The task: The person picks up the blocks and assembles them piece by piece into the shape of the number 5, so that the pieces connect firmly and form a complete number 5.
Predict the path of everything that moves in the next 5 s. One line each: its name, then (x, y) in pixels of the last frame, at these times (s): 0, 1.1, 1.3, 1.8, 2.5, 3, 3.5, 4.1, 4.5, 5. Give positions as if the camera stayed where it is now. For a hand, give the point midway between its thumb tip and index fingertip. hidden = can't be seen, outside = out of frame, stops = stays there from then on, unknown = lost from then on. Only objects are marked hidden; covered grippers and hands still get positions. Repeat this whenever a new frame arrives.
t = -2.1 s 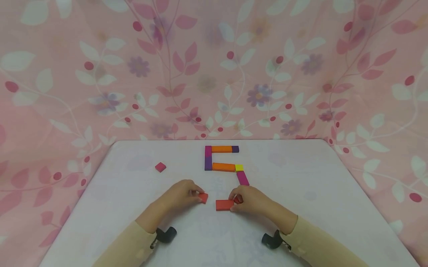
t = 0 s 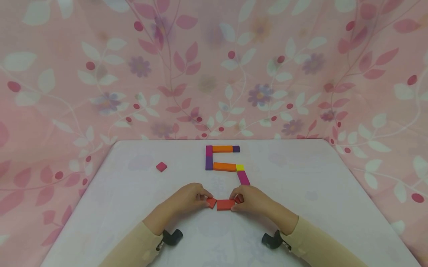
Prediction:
left hand: (210, 203) (210, 203) (210, 203) (210, 203) (208, 199) (191, 181) (169, 165) (159, 164) (159, 167) (159, 169)

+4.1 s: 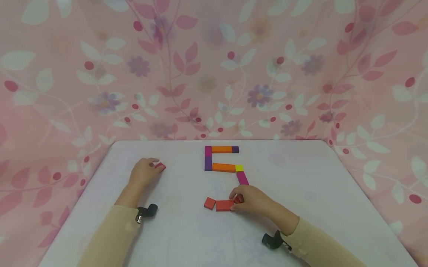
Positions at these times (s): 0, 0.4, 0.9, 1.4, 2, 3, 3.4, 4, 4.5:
pink-red square block: (160, 167) (160, 167) (160, 167) (165, 170) (175, 175) (194, 188) (197, 192) stops
left hand: (158, 164) (158, 167) (158, 169) (162, 172) (173, 177) (192, 191) (195, 195) stops

